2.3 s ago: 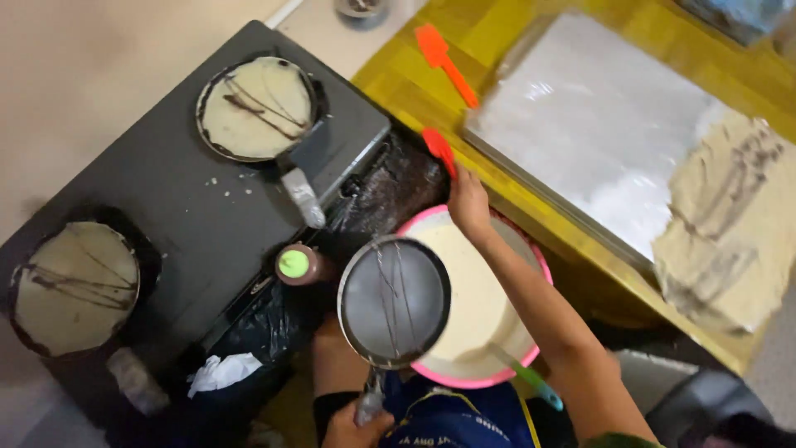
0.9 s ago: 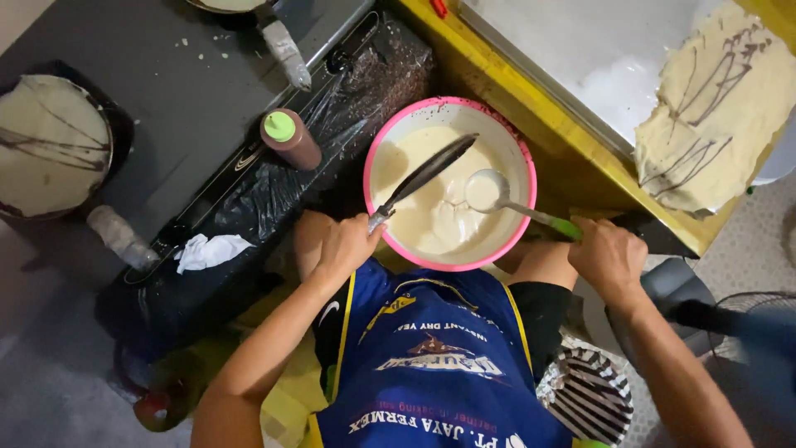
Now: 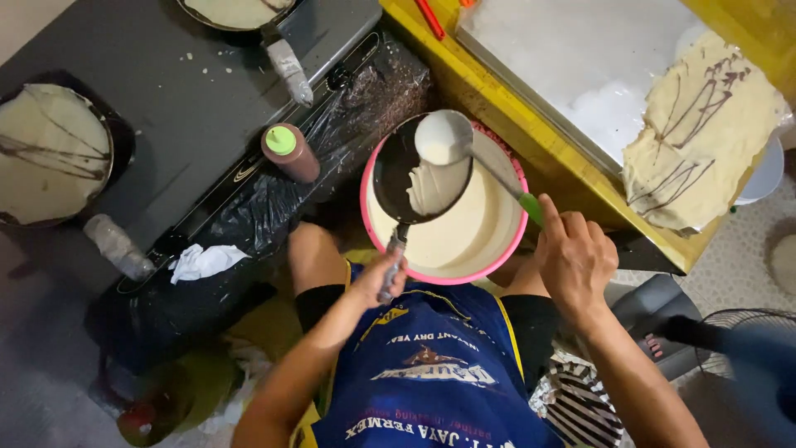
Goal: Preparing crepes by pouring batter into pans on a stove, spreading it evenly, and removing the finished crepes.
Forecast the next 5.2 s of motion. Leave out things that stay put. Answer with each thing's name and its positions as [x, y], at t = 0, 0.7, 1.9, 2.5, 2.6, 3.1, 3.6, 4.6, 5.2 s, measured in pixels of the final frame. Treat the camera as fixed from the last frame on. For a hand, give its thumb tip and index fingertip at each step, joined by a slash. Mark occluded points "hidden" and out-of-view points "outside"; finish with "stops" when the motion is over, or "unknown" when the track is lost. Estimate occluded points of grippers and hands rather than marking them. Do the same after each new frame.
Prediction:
small frying pan with wrapped handle: [422, 169] [462, 201] [428, 184] [430, 186] [429, 183] [409, 118] outside outside outside
small frying pan with wrapped handle: [239, 10] [239, 10] [239, 10] [239, 10] [239, 10] outside [509, 4] [729, 135] [477, 65]
ladle with green handle: [495, 174] [505, 204] [496, 241] [480, 260] [481, 259] [495, 270] stops
crepe with chocolate lines: [239, 10] [239, 10] [239, 10] [239, 10] [239, 10] outside [504, 2] hidden [680, 147]
left hand: [397, 246]/[403, 265] [429, 241]/[416, 260] [378, 253]/[355, 255] [368, 240]/[356, 246] [372, 246]/[360, 248] [395, 210]/[395, 230] [293, 29]/[312, 52] [428, 246]/[441, 261] [485, 236]/[464, 202]
right hand: [553, 224]/[544, 195] [544, 254]/[545, 226] [521, 263]/[525, 255] [477, 275]/[494, 266] [488, 252]/[512, 251] [279, 29]/[268, 43] [551, 122]/[519, 106] [714, 229]/[743, 208] [506, 194]/[487, 207]

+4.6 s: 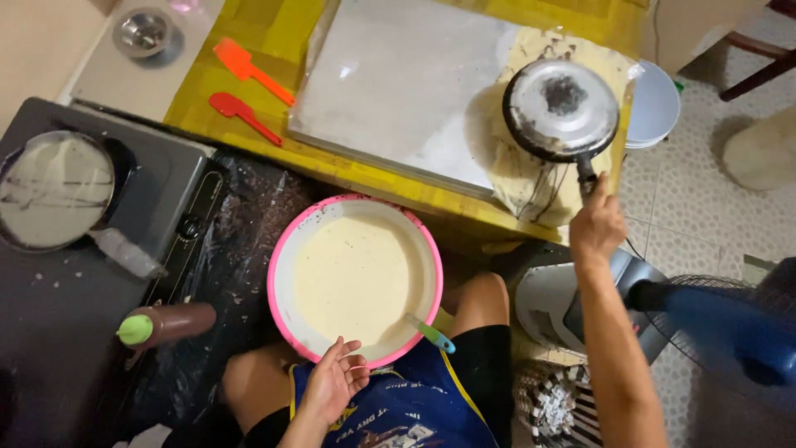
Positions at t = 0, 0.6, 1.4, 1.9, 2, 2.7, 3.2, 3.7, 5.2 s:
small frying pan with wrapped handle: [561, 109] [266, 182] [108, 409] [300, 313] [297, 313] outside [179, 251] [302, 203] [321, 213]
chocolate squeeze bottle with green cap: [168, 324] [168, 324] [230, 307] [382, 314] [379, 293] [186, 306] [169, 312] [151, 318] [151, 318]
crepe with chocolate lines: hidden [504, 156] [504, 156] [504, 156] [504, 156] [504, 156] [504, 156] [562, 111] [547, 119]
left hand: [336, 342]/[360, 346] [356, 330]/[334, 298] outside [344, 394]/[338, 401] [342, 394]/[336, 399] outside [292, 408]/[269, 386] [354, 356]/[344, 340] [367, 343]/[355, 334]
right hand: [594, 200]/[604, 172] [353, 285]/[354, 294] [214, 337]/[220, 280] [364, 339]/[365, 288] [369, 322]/[377, 272] [186, 337]/[174, 291] [452, 224]/[449, 211] [524, 170]/[526, 161] [577, 107]/[579, 111]

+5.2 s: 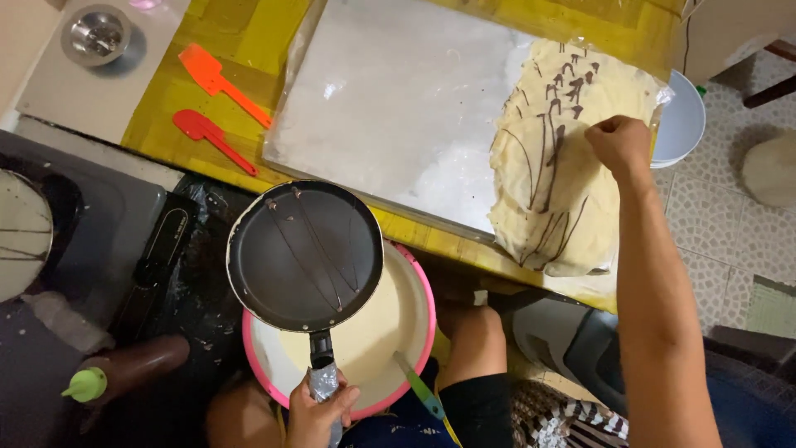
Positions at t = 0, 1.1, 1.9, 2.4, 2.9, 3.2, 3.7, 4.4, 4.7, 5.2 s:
small frying pan with wrapped handle: [305, 255] [192, 331] [269, 340] [262, 324] [255, 332] [247, 312] [278, 372] [265, 354] [309, 338] [315, 331]
ladle with green handle: [418, 383] [394, 347] [377, 351] [284, 400] [215, 433] outside [347, 358] [385, 340] [329, 362] [250, 413]
crepe with chocolate lines: [562, 156] [459, 232] stops
left hand: [354, 394]/[342, 383] [236, 440]/outside [252, 417]/[236, 420] [254, 390]/[262, 402] [269, 415]/[287, 424] [302, 410]/[304, 417] [275, 419]/[273, 434] [276, 441]/outside [315, 425]/[317, 430] [331, 443]/[323, 441]
right hand: [596, 133]/[597, 136] [413, 354]/[426, 329] [453, 348]/[448, 330] [388, 390]/[359, 370] [350, 396]/[312, 381] outside [419, 373]/[418, 343] [446, 358]/[442, 332] [416, 380]/[403, 348] [380, 412]/[352, 390]

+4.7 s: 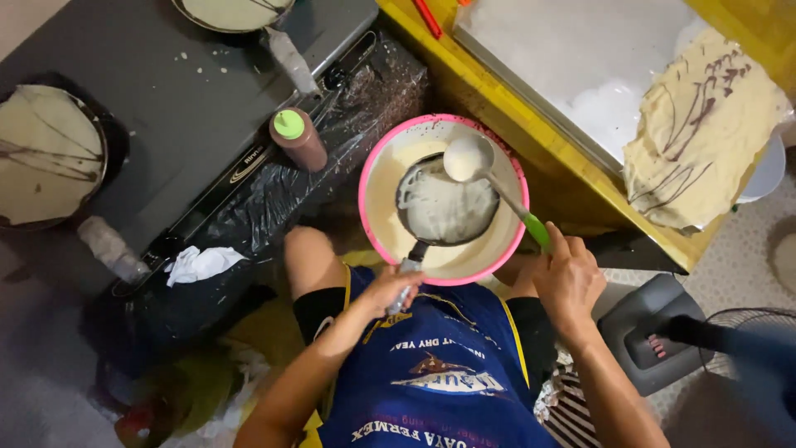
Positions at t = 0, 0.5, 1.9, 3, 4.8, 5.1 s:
small frying pan with wrapped handle: [448, 199] [482, 182] [420, 189] [434, 178] hidden hidden
small frying pan with wrapped handle: [44, 154] [44, 154] [44, 154] [44, 154] [723, 148] [700, 152]
ladle with green handle: [507, 199] [493, 178] [517, 226] [508, 279] stops
left hand: [423, 272]/[417, 281] [453, 281]/[438, 281] [397, 245]/[383, 253] [415, 254]/[403, 267] [304, 292]/[278, 296] [321, 281]/[293, 280]
right hand: [547, 257]/[550, 225] [555, 243]/[548, 212] [543, 269]/[550, 252] [418, 254]/[415, 242] [666, 259]/[694, 238] [687, 242]/[715, 224]

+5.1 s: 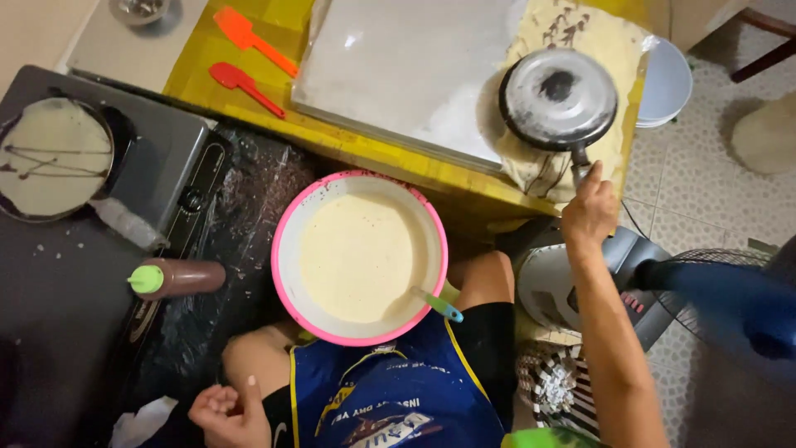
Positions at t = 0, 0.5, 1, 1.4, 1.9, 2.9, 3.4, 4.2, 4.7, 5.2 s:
small frying pan with wrapped handle: [560, 100] [494, 44] [307, 116] [107, 294] [220, 303] [252, 268] [312, 254] [409, 232] [581, 351] [615, 387]
red silicone spatula: [245, 87] [245, 87] [245, 87] [245, 87] [245, 87] [245, 87] [245, 87] [501, 197] [650, 415] [680, 437]
chocolate squeeze bottle with green cap: [178, 277] [178, 277] [178, 277] [178, 277] [276, 280] [317, 229] [191, 279] stops
left hand: [250, 381]/[218, 395] [315, 361]/[300, 353] [344, 302]/[314, 271] [212, 391]/[210, 388] [265, 404]/[265, 414] [277, 382]/[277, 387] unknown
right hand: [586, 189]/[600, 163] [597, 69]/[596, 63] [374, 223]/[363, 252] [248, 288]/[263, 266] [272, 292]/[282, 236] [297, 244]/[313, 188] [277, 229]/[266, 224] [515, 234]/[515, 215] [628, 447]/[636, 429] [649, 442]/[658, 437]

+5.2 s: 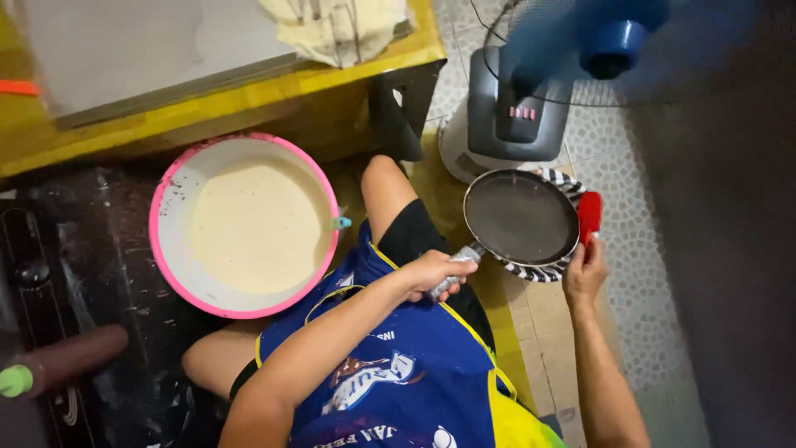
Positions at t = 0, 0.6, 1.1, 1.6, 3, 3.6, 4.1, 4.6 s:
small frying pan with wrapped handle: [521, 217] [175, 248] [217, 306] [171, 299] [180, 260] [207, 251] [236, 234] [228, 218]
ladle with green handle: [338, 223] [338, 223] [338, 223] [324, 212] [129, 276] [201, 246] [207, 220] [182, 258]
red silicone spatula: [588, 227] [195, 189] outside outside stops
left hand: [472, 266]/[460, 281] [242, 363]/[247, 365] [279, 377]/[281, 372] [223, 363]/[238, 379] [236, 323]/[261, 324] [221, 299]/[244, 312] [271, 317]/[280, 322] [282, 308]/[288, 317]
right hand: [580, 244]/[586, 235] [295, 190]/[286, 163] [32, 181]/outside [347, 209]/[354, 203] [231, 233]/[184, 232] [293, 232]/[263, 212] [304, 216]/[275, 195] [288, 230]/[253, 225]

